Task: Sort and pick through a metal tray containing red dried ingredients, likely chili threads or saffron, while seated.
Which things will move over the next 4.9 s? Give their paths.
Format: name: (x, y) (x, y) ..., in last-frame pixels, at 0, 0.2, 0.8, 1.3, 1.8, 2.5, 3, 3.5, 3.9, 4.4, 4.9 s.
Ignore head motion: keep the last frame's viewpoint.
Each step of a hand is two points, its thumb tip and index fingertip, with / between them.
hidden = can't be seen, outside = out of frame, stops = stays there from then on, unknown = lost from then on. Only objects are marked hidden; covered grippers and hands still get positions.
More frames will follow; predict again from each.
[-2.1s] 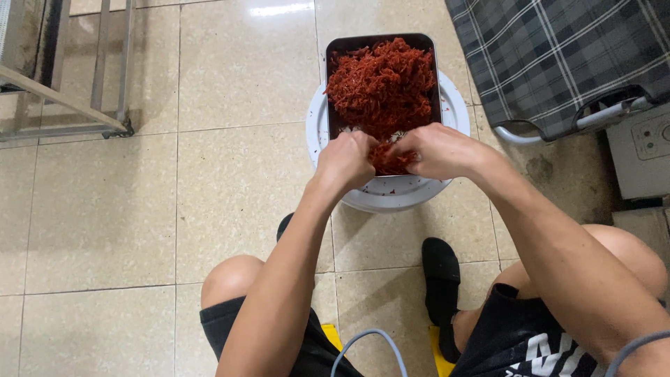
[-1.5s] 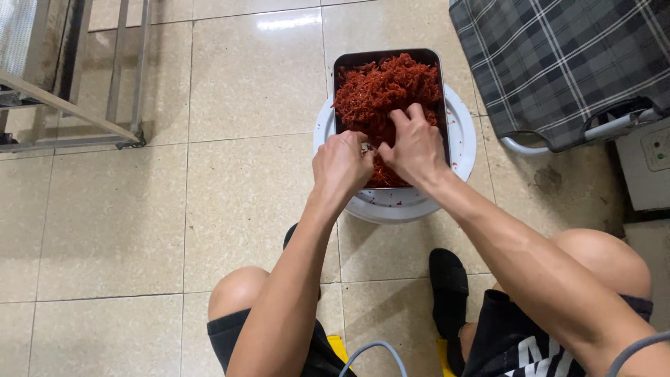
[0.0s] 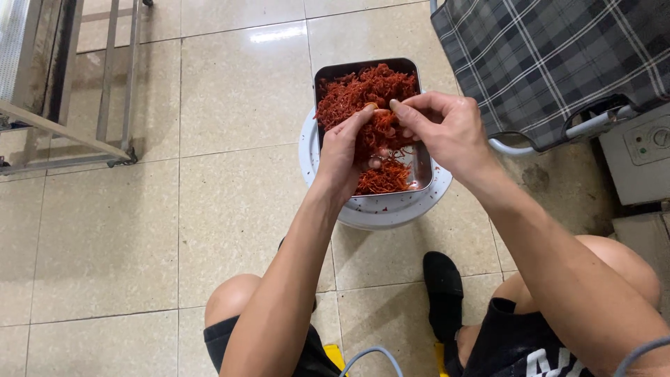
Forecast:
clump of red dried shreds: (375, 131) (377, 128) (377, 131) (363, 128) (378, 134) (374, 133) (369, 129) (366, 132) (359, 124) (362, 127) (366, 129)
left hand: (368, 107)/(386, 113) (362, 105)/(379, 110) (365, 107)/(381, 114) (343, 107)/(356, 111) (386, 121)/(390, 119) (373, 120)/(382, 117) (363, 109)/(372, 112) (366, 112)/(378, 112) (350, 101)/(361, 101) (350, 106)/(362, 107) (363, 108)/(371, 100)
right hand: (397, 110)/(397, 109) (404, 105)/(405, 108) (388, 116)/(391, 117) (416, 85)/(413, 97) (410, 90)/(398, 109) (397, 100)/(390, 111) (401, 112)/(392, 106) (390, 115)/(385, 116) (402, 102)/(394, 103) (406, 98)/(400, 93) (401, 103)/(394, 99)

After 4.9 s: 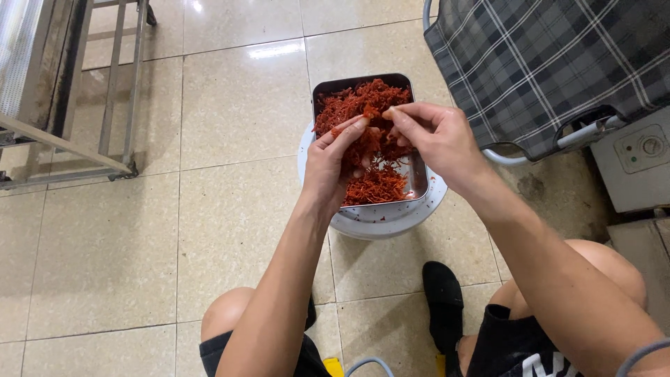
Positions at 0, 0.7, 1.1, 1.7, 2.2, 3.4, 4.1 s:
left hand: (358, 124)/(366, 116) (364, 131)/(375, 125) (366, 131)/(375, 128) (363, 127)/(371, 125) (351, 124)/(358, 120) (359, 127)/(368, 116) (360, 127)/(371, 126)
right hand: (393, 119)/(387, 115) (385, 120)/(381, 119) (412, 94)/(404, 104) (397, 107)/(391, 113) (418, 93)/(409, 99) (401, 118)/(394, 107) (417, 96)/(405, 101)

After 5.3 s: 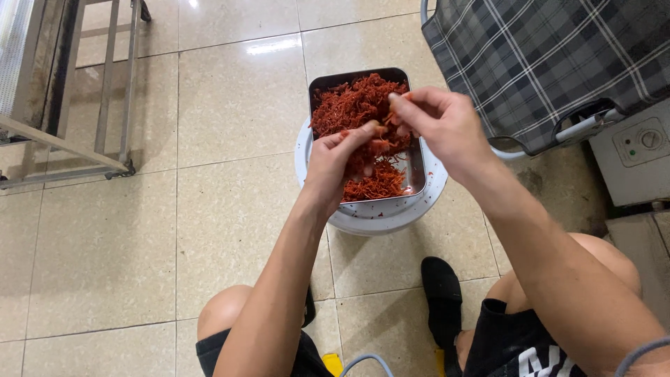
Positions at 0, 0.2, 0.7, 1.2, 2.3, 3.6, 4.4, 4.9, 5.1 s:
left hand: (370, 130)/(381, 133) (351, 120)/(366, 119) (374, 138)/(383, 136) (355, 126)/(362, 108) (376, 135)/(380, 132) (356, 123)/(363, 121) (360, 128)/(368, 120) (355, 125)/(362, 119) (359, 127)/(368, 120)
right hand: (394, 108)/(388, 110) (396, 116)/(389, 107) (388, 115)/(387, 116) (390, 118)/(390, 114) (384, 124)/(383, 126) (417, 106)/(405, 108) (397, 112)/(392, 113) (427, 95)/(417, 68) (402, 114)/(390, 103)

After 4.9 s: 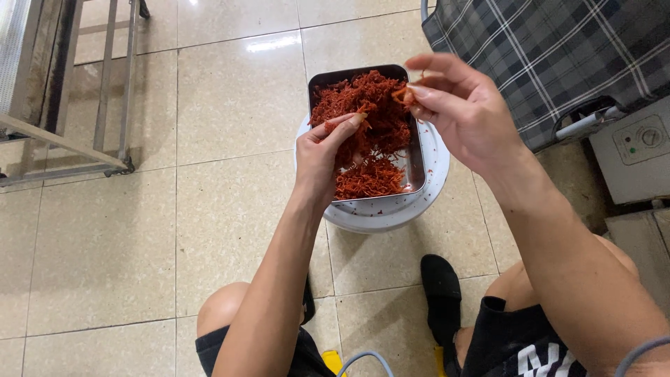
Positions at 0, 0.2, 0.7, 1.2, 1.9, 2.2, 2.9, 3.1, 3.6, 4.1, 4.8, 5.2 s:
left hand: (353, 121)/(360, 115) (356, 123)/(365, 116) (363, 125)/(365, 116) (359, 124)/(362, 114) (358, 124)/(366, 113) (368, 129)/(371, 121) (368, 132)/(373, 128) (366, 129)/(372, 125) (365, 126)/(370, 123) (364, 123)/(369, 118) (360, 127)/(364, 120) (368, 130)/(373, 127)
right hand: (424, 90)/(414, 63) (400, 109)/(387, 98) (390, 120)/(376, 98) (388, 118)/(378, 111) (384, 120)/(379, 116) (381, 119)/(378, 121) (382, 121)/(377, 128) (386, 118)/(378, 122) (396, 112)/(384, 116) (388, 114)/(378, 120) (394, 112)/(392, 106) (380, 122)/(378, 122)

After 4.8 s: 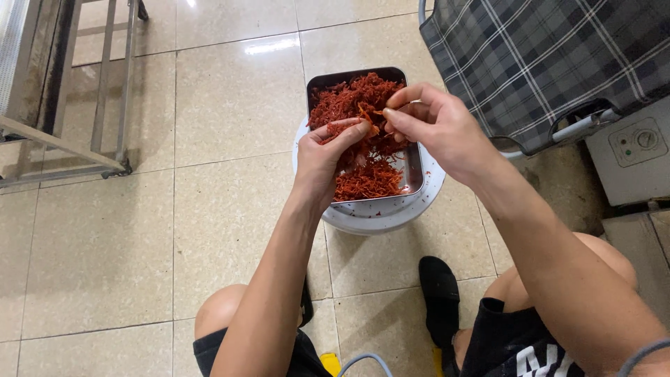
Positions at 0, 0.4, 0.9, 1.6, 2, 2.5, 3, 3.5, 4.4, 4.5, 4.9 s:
left hand: (360, 128)/(364, 121) (368, 131)/(373, 128) (364, 129)/(368, 127) (368, 132)/(375, 130) (365, 129)/(370, 128) (367, 130)/(375, 128) (370, 135)/(377, 133) (368, 132)/(374, 132) stops
right hand: (393, 114)/(392, 107) (379, 123)/(378, 124) (401, 100)/(391, 107) (379, 124)/(375, 128) (419, 91)/(404, 96) (381, 126)/(379, 126) (380, 125)/(377, 129) (389, 113)/(387, 114) (396, 117)/(388, 123) (407, 104)/(393, 112) (375, 130)/(370, 124)

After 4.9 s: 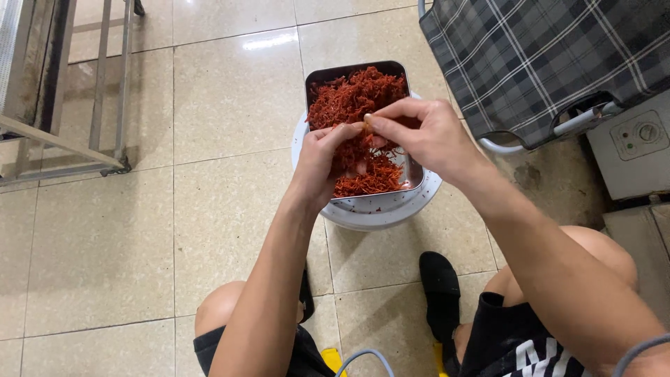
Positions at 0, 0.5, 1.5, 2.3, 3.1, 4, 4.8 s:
clump of red dried shreds: (354, 148) (353, 146) (360, 132) (361, 137) (356, 137) (359, 132) (358, 131)
left hand: (354, 126)/(368, 130) (354, 120)/(367, 126) (369, 125)/(374, 118) (373, 131)/(374, 124) (374, 132)/(377, 126) (363, 125)/(364, 123) (361, 124)/(367, 122)
right hand: (374, 127)/(369, 120) (369, 131)/(370, 134) (385, 104)/(381, 112) (381, 114)/(384, 113) (378, 120)/(381, 124) (385, 116)/(380, 128) (382, 119)/(376, 111)

